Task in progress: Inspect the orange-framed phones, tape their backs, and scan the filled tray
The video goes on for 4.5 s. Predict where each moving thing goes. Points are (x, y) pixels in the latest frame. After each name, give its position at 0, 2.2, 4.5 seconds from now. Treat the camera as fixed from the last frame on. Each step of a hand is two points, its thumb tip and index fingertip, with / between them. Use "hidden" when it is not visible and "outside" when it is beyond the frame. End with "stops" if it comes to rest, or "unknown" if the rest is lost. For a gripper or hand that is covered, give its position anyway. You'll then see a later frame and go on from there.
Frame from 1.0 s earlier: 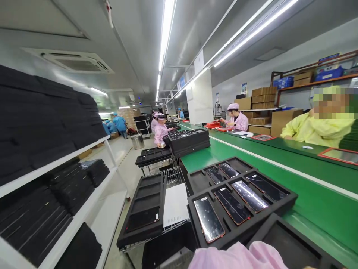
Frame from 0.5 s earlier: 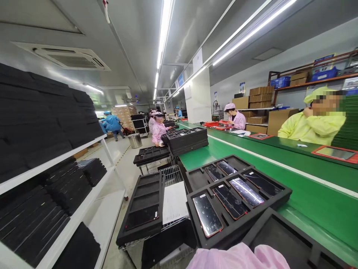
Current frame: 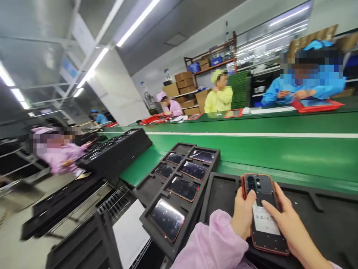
orange-framed phone: hidden (278, 252) (256, 208)
orange-framed phone: hidden (276, 240) (262, 209)
orange-framed phone: (264, 213) (273, 221) (268, 209)
orange-framed phone: hidden (284, 264) (250, 207)
right hand: (263, 196)/(271, 180) (273, 229)/(267, 212) (273, 209)/(256, 187)

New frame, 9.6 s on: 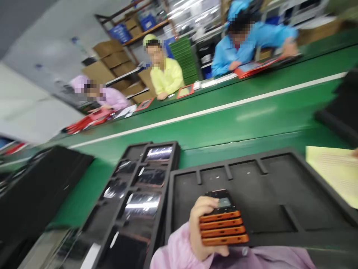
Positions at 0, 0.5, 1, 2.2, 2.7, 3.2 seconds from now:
orange-framed phone: (223, 231) (225, 241) (225, 249) (232, 249) stops
orange-framed phone: (222, 223) (223, 232) (224, 240) (229, 240) stops
orange-framed phone: (220, 205) (218, 210) (217, 216) (222, 217) (220, 214) (222, 213)
orange-framed phone: (225, 240) (227, 249) (227, 259) (235, 260) (231, 263) (233, 264)
left hand: (224, 265)/(213, 215) outside/(211, 216) outside/(213, 223) outside/(217, 224) unknown

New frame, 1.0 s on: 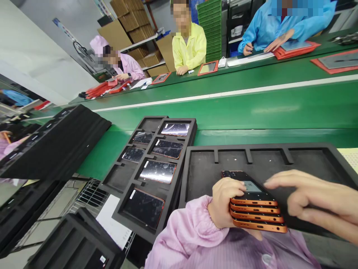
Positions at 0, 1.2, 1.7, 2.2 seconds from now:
left hand: (268, 260)/(245, 194) (260, 239)/(240, 197) unknown

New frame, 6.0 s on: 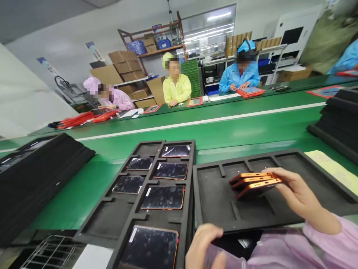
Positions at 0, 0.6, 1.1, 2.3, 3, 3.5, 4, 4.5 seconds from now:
orange-framed phone: (257, 187) (280, 199) (259, 181) (246, 174) (248, 174) (247, 176) (248, 173) (243, 170)
orange-framed phone: (253, 181) (272, 198) (263, 180) (252, 181) (253, 180) (253, 180) (253, 180) (249, 175)
orange-framed phone: (249, 176) (265, 184) (269, 178) (256, 179) (257, 178) (257, 179) (257, 179) (253, 173)
left hand: (223, 246)/(220, 222) (248, 184)/(257, 183) (246, 169)/(249, 161) (239, 165)/(235, 156) (246, 164)/(237, 155) (245, 165)/(238, 155) (247, 169)/(237, 155) (248, 172)/(236, 155)
right hand: (275, 180)/(268, 170) (309, 183)/(283, 172) (243, 159)/(236, 156) (242, 163)/(234, 160) (241, 163)/(235, 160) (241, 165)/(235, 159) (246, 170)/(233, 158) (244, 170)/(234, 160)

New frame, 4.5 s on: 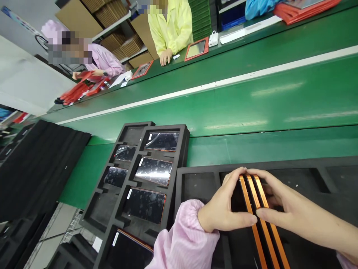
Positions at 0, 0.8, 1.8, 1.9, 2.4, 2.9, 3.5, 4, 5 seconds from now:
orange-framed phone: (252, 223) outside outside outside outside (349, 249) outside stops
orange-framed phone: (263, 223) hidden hidden hidden (240, 260) outside hidden hidden outside
orange-framed phone: (273, 223) hidden hidden hidden (230, 250) (256, 265) outside outside outside
left hand: (261, 224)/(245, 167) outside/(294, 260) unknown
right hand: (254, 207)/(240, 171) outside/(300, 214) unknown

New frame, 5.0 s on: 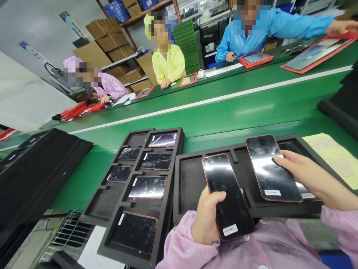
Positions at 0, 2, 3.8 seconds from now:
orange-framed phone: (272, 168) (203, 190) (203, 190)
orange-framed phone: (227, 196) hidden (231, 173)
black foam tray: (252, 183) (252, 183) (269, 175)
left hand: (230, 195)/(231, 183) (139, 188)/(124, 174) unknown

